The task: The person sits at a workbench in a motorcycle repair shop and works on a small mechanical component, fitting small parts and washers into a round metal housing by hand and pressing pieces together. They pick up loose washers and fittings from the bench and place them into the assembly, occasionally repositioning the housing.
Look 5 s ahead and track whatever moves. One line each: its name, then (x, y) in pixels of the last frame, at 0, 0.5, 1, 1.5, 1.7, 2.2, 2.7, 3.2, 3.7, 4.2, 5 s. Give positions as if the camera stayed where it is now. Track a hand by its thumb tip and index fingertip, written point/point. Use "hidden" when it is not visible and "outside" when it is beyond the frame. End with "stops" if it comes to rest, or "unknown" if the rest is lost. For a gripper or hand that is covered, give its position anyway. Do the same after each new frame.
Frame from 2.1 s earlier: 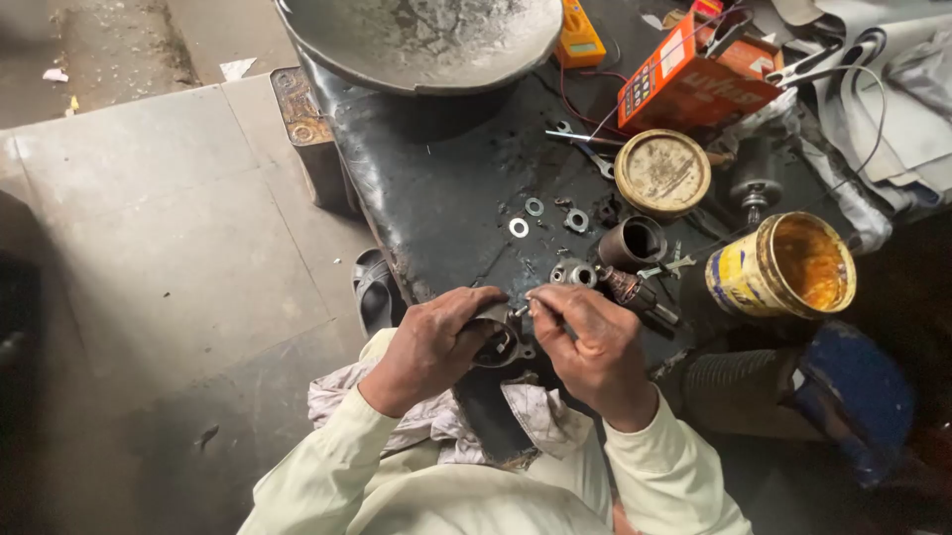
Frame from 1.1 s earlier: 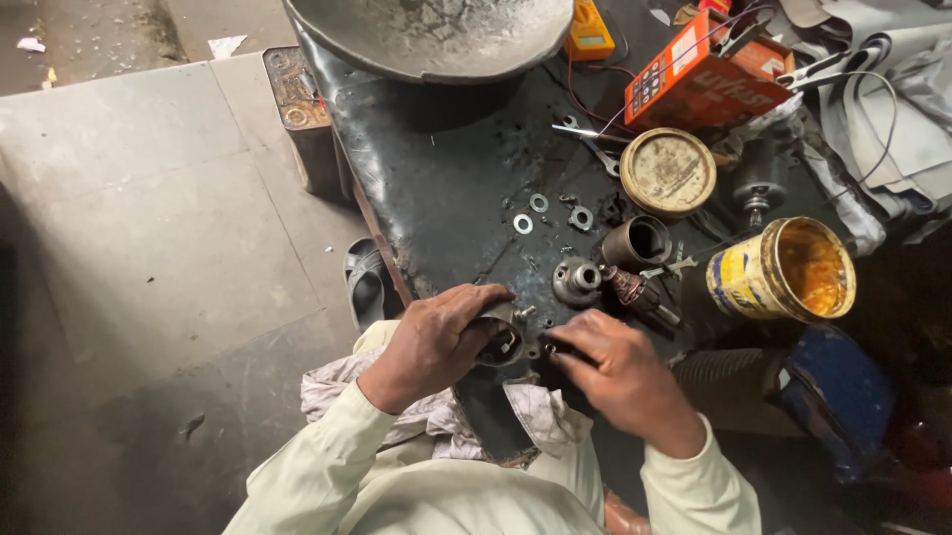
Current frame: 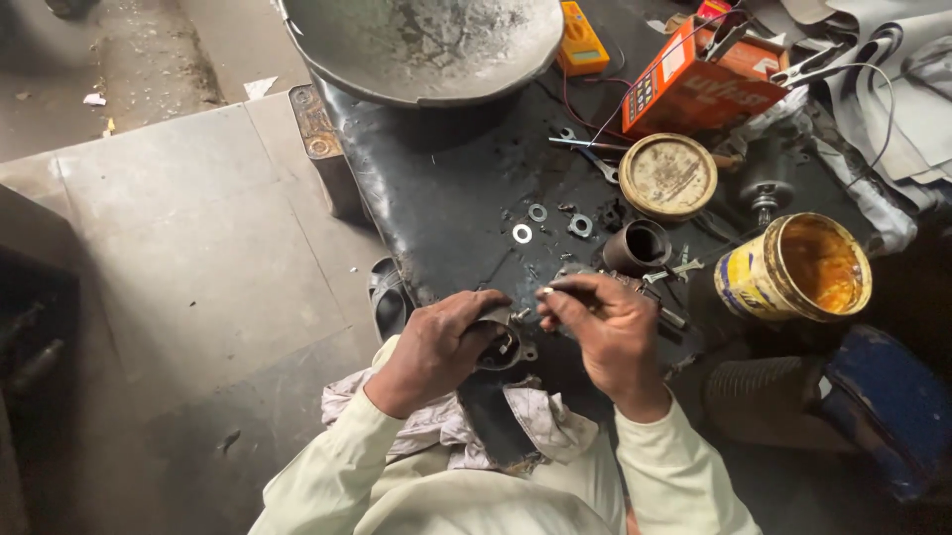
round metal housing: (498, 340) (496, 340) (493, 340) (492, 338) (494, 337) (497, 333) (495, 339) (502, 344) (511, 344) (510, 344) (515, 353)
small metal nut: (546, 291) (520, 314) (522, 313) (523, 309) (522, 308) (532, 302) (546, 300) (539, 312) (541, 320) (544, 322) (546, 331)
left hand: (501, 332)/(503, 301) (497, 332)/(502, 300) (496, 332)/(499, 298) (493, 329)/(498, 297) (495, 328)/(500, 296) (492, 326)/(503, 290) (483, 326)/(498, 294) (498, 331)/(507, 299) (507, 333)/(519, 300) (515, 333)/(521, 301) (521, 343)/(525, 309)
right hand: (555, 298)/(549, 287) (534, 321)/(527, 306) (530, 321)/(525, 304) (533, 321)/(534, 304) (528, 317)/(528, 305) (528, 317)/(524, 291) (532, 318)/(532, 290) (537, 316)/(535, 298) (552, 308)/(534, 305) (560, 307)/(545, 315) (563, 316)/(547, 323)

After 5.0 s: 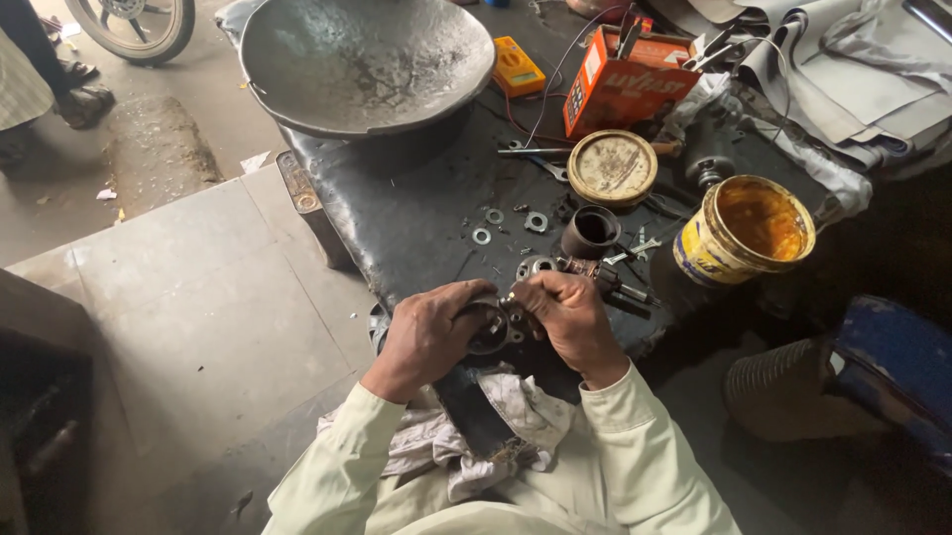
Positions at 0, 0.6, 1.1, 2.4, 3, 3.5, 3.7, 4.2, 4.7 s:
right hand: (523, 289)/(512, 299) (519, 297)/(508, 287) (523, 291)/(509, 284) (517, 289)/(505, 282) (505, 301)/(497, 298) stops

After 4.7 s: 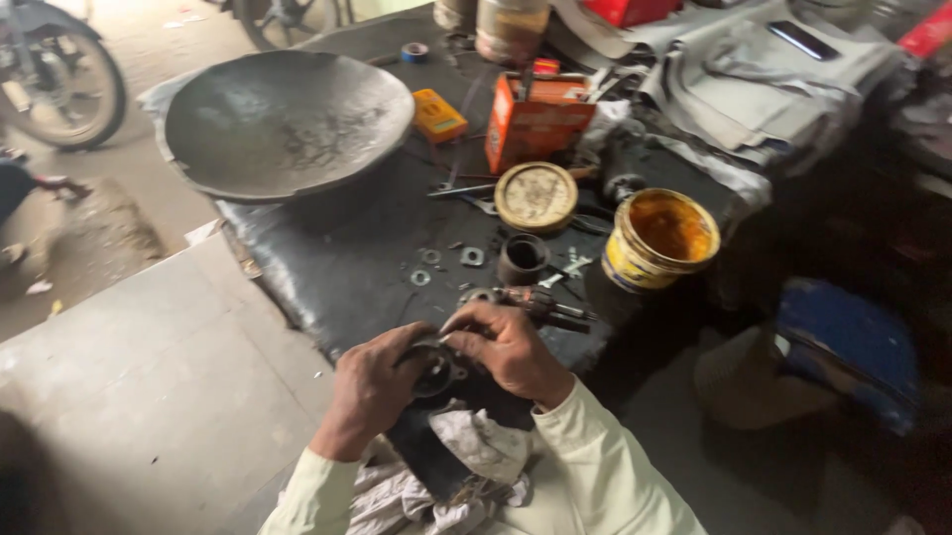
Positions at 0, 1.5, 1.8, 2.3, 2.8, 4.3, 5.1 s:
round metal housing: (430, 369) (409, 357) (405, 360) (405, 359) (407, 360) (396, 360) (414, 359)
small metal nut: (442, 340) (422, 329) (419, 331) (418, 328) (417, 327) (411, 320) (421, 327)
blue-handled wrench: (469, 199) (469, 199) (469, 199) (465, 205) (474, 233) (435, 294) (423, 332)
left hand: (423, 358)/(428, 326) (403, 350)/(403, 322) (401, 348)/(403, 320) (401, 348)/(405, 323) (398, 349)/(407, 320) (392, 353)/(404, 322) (405, 347)/(411, 318)
right hand: (450, 339)/(446, 336) (486, 203)/(482, 193) (473, 212)/(483, 201) (476, 214)/(476, 204) (462, 246)/(477, 257) (418, 262)/(448, 276) (425, 359)/(449, 360)

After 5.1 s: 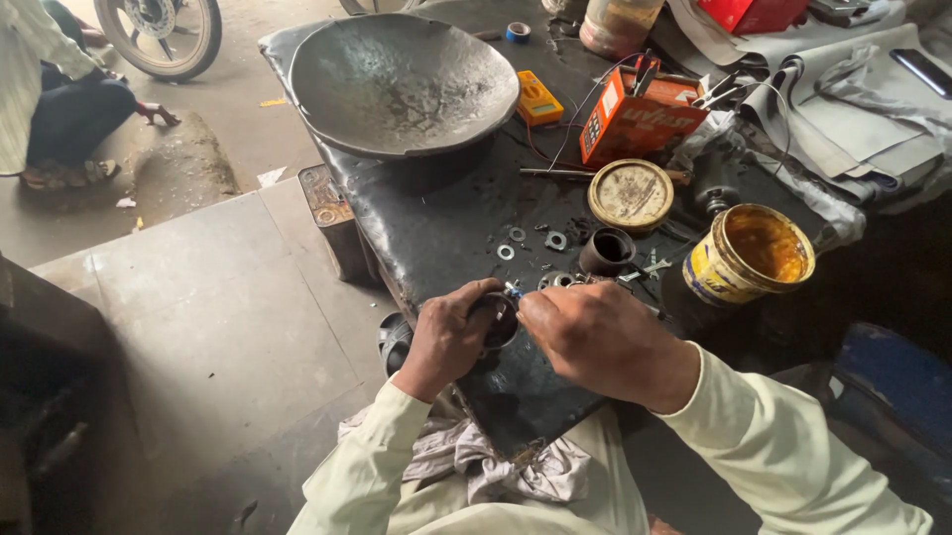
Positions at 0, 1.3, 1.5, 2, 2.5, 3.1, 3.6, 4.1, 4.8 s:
round metal housing: (497, 321) (501, 324) (501, 325) (499, 326) (500, 330) (485, 298) (478, 291) stops
small metal nut: (509, 293) hidden hidden hidden hidden (488, 271) (470, 264) hidden hidden
blue-handled wrench: (518, 296) (498, 283) (498, 278) (500, 278) (498, 274) (555, 246) (577, 354) (578, 338) (557, 326)
left hand: (491, 308)/(500, 282) (501, 311)/(503, 287) (502, 307)/(502, 296) (499, 313)/(503, 295) (499, 315)/(506, 296) (480, 287)/(485, 274) (461, 294)/(468, 278) (461, 301)/(451, 289) (476, 319)/(467, 262)
right hand: (525, 320)/(550, 324) (497, 307)/(488, 284) (491, 295)/(488, 263) (479, 283)/(484, 261) (473, 276)/(479, 259) (544, 224)/(547, 214) (550, 323)/(557, 308) (565, 311)/(575, 290) (489, 333)/(491, 277)

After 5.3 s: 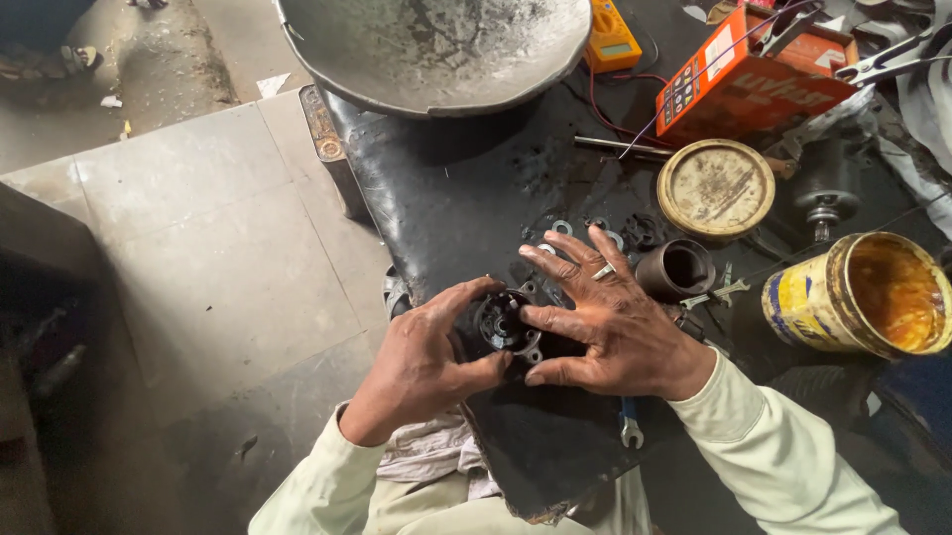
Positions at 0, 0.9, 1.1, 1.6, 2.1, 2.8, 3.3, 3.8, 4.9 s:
right hand: (534, 389)/(525, 320) (513, 393)/(527, 316) (516, 392)/(524, 321) (558, 383)/(557, 315) (492, 396)/(522, 305) (503, 404)/(518, 312) (547, 361)/(543, 296) (487, 400)/(524, 317) (476, 395)/(510, 310)

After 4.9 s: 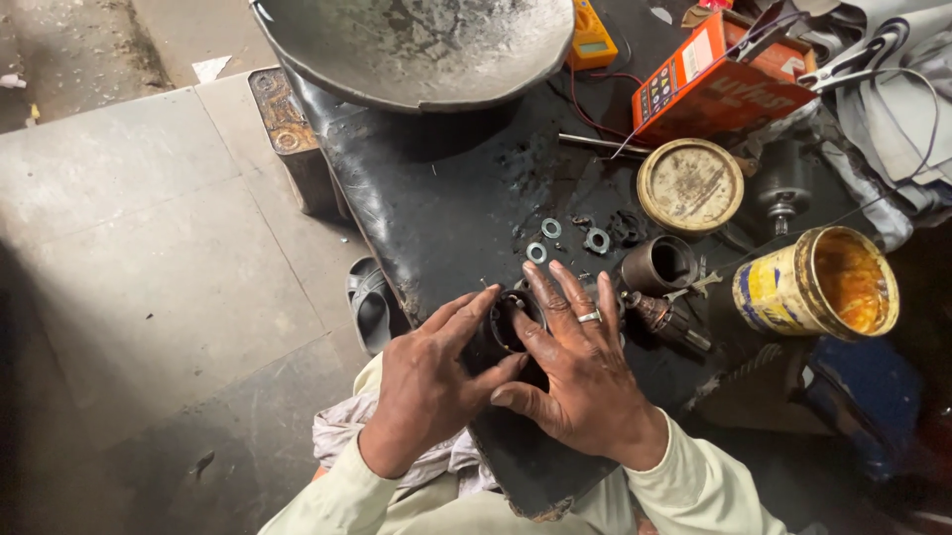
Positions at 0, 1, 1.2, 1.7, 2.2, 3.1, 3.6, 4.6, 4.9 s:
black brush holder plate: (626, 227) (626, 227) (626, 227) (631, 268) (637, 325) (501, 430) (453, 450) hidden hidden
dirty white rag: (424, 458) (424, 458) (424, 458) (424, 458) (424, 458) (424, 458) (515, 523) (375, 489) (383, 438)
left hand: (519, 365)/(490, 289) (519, 370)/(490, 284) (522, 375)/(493, 283) (456, 347)/(423, 288) (508, 379)/(507, 346) (481, 448)/(492, 444) (442, 467)/(449, 468) (339, 468)/(348, 433) (372, 454)/(373, 426)
right hand: (498, 402)/(517, 314) (690, 362)/(706, 341) (732, 307)/(746, 285) (636, 225)/(632, 222) (694, 325)/(667, 310) (605, 504)/(601, 486) (618, 528)/(608, 505) outside/(382, 508) (416, 461)/(397, 436)

